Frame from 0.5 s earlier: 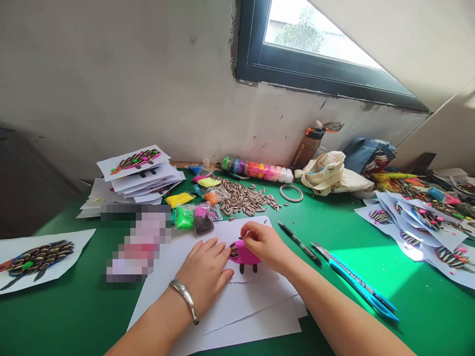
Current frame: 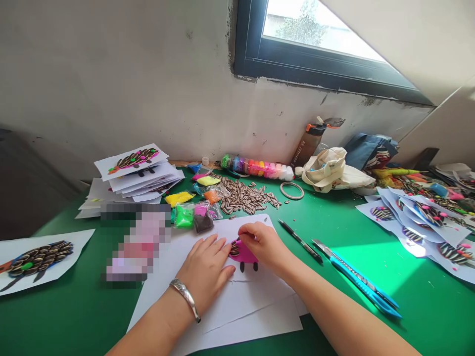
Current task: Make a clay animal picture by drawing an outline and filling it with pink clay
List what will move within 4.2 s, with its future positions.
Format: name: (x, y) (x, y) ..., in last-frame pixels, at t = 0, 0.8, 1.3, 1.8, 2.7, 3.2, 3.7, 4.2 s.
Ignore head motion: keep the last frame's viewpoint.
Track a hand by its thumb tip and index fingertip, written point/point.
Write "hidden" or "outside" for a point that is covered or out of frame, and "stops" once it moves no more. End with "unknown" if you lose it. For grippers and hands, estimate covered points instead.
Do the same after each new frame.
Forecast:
right hand: (246, 236)/(238, 239) (245, 237)/(236, 242) (242, 238)/(236, 242) (238, 242)/(242, 250) (239, 238)/(241, 247) (240, 238)/(240, 244) (242, 238)/(236, 243) (254, 211)/(251, 216)

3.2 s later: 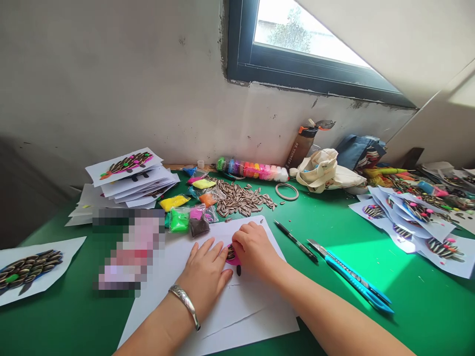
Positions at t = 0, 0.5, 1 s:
right hand: (236, 241)/(236, 247) (238, 241)/(233, 246) (250, 213)/(247, 218)

